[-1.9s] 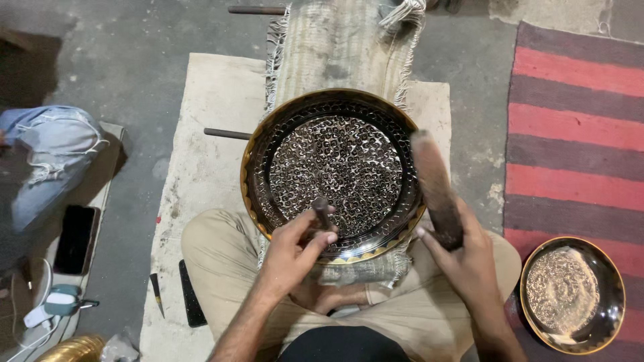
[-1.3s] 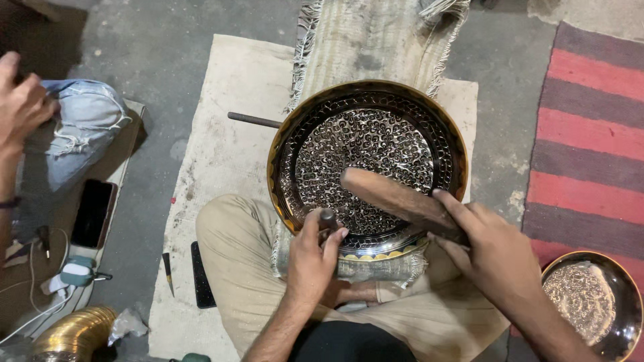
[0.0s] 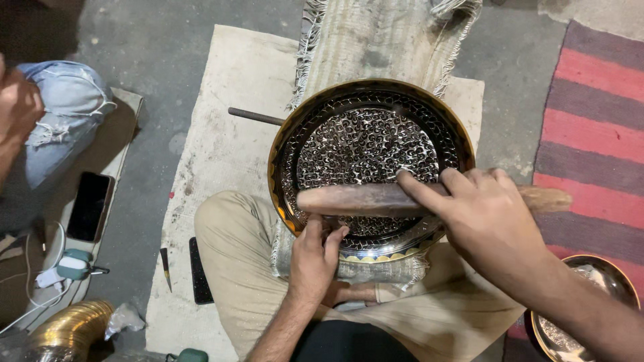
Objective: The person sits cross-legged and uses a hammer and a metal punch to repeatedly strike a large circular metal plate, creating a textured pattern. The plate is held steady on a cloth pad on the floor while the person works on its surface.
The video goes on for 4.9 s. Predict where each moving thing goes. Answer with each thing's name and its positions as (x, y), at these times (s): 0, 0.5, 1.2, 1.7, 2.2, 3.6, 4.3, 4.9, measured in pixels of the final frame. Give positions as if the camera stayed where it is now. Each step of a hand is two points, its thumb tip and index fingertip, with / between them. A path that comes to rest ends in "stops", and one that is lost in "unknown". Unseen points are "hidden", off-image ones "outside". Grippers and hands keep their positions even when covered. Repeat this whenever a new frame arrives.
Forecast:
wooden mallet stick: (428, 200) (428, 195) (419, 189) (468, 180) (439, 188) (427, 183) (463, 187) (440, 261)
metal punch: (328, 224) (329, 223) (327, 220) (332, 219) (331, 219) (336, 217) (329, 216) (384, 230)
left hand: (339, 229)/(329, 215) (339, 230)/(327, 208) (343, 230)/(327, 217) (349, 230)/(332, 209) (348, 228)/(332, 213) (349, 229)/(337, 208) (347, 227)/(330, 214) (367, 245)/(386, 225)
right hand: (444, 217)/(402, 171) (441, 213)/(409, 162) (452, 202)/(412, 161) (472, 192)/(433, 154) (453, 200)/(409, 162) (451, 198)/(414, 151) (459, 199)/(414, 156) (431, 301)/(458, 269)

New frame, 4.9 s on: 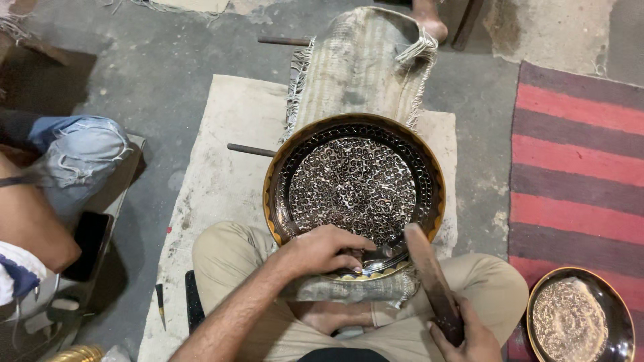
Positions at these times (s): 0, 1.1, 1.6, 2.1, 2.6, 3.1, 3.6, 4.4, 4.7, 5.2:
wooden mallet stick: (435, 285) (428, 280) (459, 286) (445, 289) (469, 290) (425, 269) (433, 260) (425, 274) (457, 279) (462, 283)
right hand: (430, 327)/(453, 291) (432, 318)/(453, 279) (435, 312)/(458, 286) (441, 323)/(468, 287) (444, 316)/(474, 280) (436, 306)/(450, 267) (436, 296)/(455, 259) (433, 317)/(448, 274) (441, 307)/(463, 274) (448, 311)/(476, 273)

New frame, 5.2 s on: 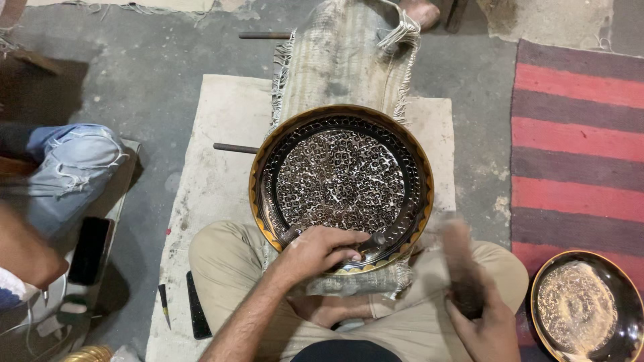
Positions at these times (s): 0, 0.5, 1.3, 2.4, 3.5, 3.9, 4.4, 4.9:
wooden mallet stick: (463, 271) (421, 213) (490, 292) (454, 294) (435, 276) (412, 242) (405, 194) (384, 214)
metal punch: (370, 241) (345, 216) (374, 248) (377, 251) (370, 243) (343, 224) stops
left hand: (360, 255)/(371, 237) (344, 244)/(343, 212) (358, 261)/(373, 242) (359, 261)/(377, 245) (361, 254)/(374, 235) (348, 246)/(341, 218) stops
right hand: (450, 300)/(477, 261) (410, 250)/(430, 217) (435, 303)/(458, 299) (439, 321)/(460, 296) (449, 314)/(465, 278) (433, 286)/(442, 239) (426, 244)/(430, 195) (423, 252)/(409, 200)

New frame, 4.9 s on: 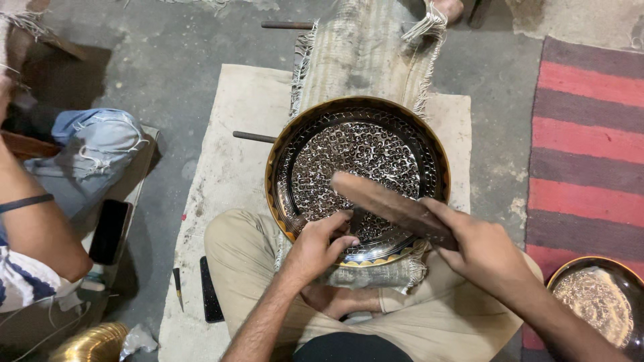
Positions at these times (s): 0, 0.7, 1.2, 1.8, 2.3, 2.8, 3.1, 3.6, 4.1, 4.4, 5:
wooden mallet stick: (396, 210) (396, 216) (416, 208) (402, 208) (373, 163) (411, 192) (426, 194) (390, 192) (416, 197) (411, 184) (424, 217)
metal punch: (353, 219) (350, 223) (358, 217) (330, 222) (330, 225) (332, 223) (330, 229) (335, 223) (335, 223) (332, 225) (318, 216)
left hand: (357, 240)/(351, 214) (358, 241)/(354, 214) (358, 239)/(355, 213) (347, 235)/(330, 215) (346, 235)/(332, 219) (347, 235)/(330, 216) (348, 234)/(333, 218) (348, 236)/(334, 220) (347, 235)/(335, 219) (349, 234)/(333, 219) (339, 229)/(322, 210)
right hand: (435, 250)/(423, 197) (437, 249)/(422, 201) (441, 253)/(446, 206) (436, 243)/(433, 194) (414, 203)/(403, 144) (434, 208)/(389, 166) (443, 199)/(396, 167) (427, 215)/(392, 162) (442, 209)/(397, 164) (442, 203)/(407, 151) (460, 255)/(455, 204)

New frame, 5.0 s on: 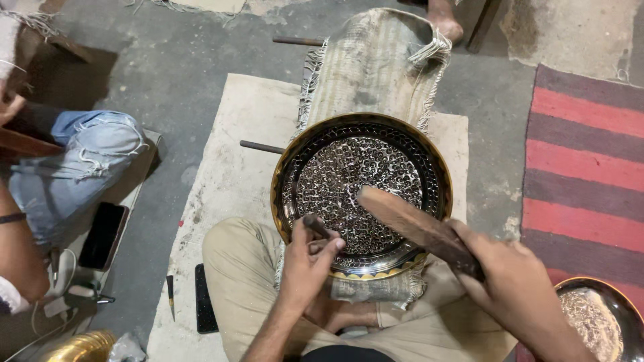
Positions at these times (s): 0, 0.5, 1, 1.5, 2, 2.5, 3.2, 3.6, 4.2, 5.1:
wooden mallet stick: (423, 232) (439, 267) (445, 262) (435, 272) (440, 274) (426, 221) (448, 216) (417, 207) (389, 210) (429, 202)
metal punch: (318, 227) (381, 245) (381, 241) (380, 243) (379, 242) (329, 221) (334, 241) stops
left hand: (339, 241)/(322, 222) (370, 264)/(383, 239) (369, 262)/(379, 236) (368, 263)/(380, 238) (368, 260)/(380, 237) (340, 241)/(337, 221) (348, 251)/(335, 233) stops
right hand: (457, 271)/(454, 220) (450, 310)/(464, 270) (441, 300)/(464, 261) (446, 312)/(464, 272) (460, 312)/(469, 272) (427, 260)/(449, 224) (463, 226)/(426, 189) (443, 227)/(414, 179) (431, 234)/(400, 184) (445, 215)/(420, 174)

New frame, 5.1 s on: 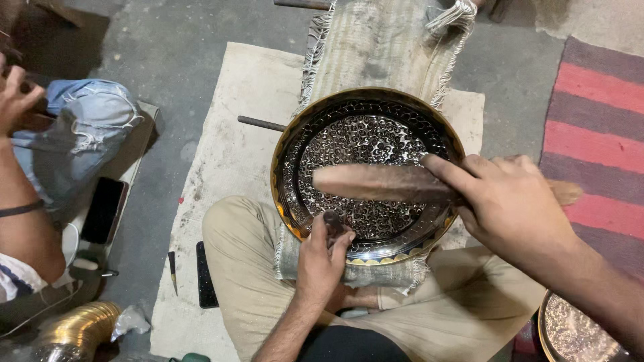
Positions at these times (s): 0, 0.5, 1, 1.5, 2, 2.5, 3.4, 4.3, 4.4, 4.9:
wooden mallet stick: (438, 186) (429, 210) (440, 259) (436, 260) (443, 264) (473, 274) (454, 261) (444, 274) (465, 279) (457, 276)
metal punch: (333, 223) (326, 211) (388, 232) (387, 231) (390, 232) stops
left hand: (350, 235)/(335, 218) (348, 225)/(334, 212) (371, 251)/(389, 227) (371, 247)/(389, 225) (370, 250)/(389, 227) stops
right hand: (455, 201)/(430, 156) (475, 252)/(466, 196) (445, 300)/(467, 268) (444, 298)/(463, 261) (442, 306)/(467, 267) (448, 303)/(476, 276) (446, 301)/(474, 266) (447, 309)/(471, 277) (449, 308)/(477, 279) (456, 313)/(481, 280)

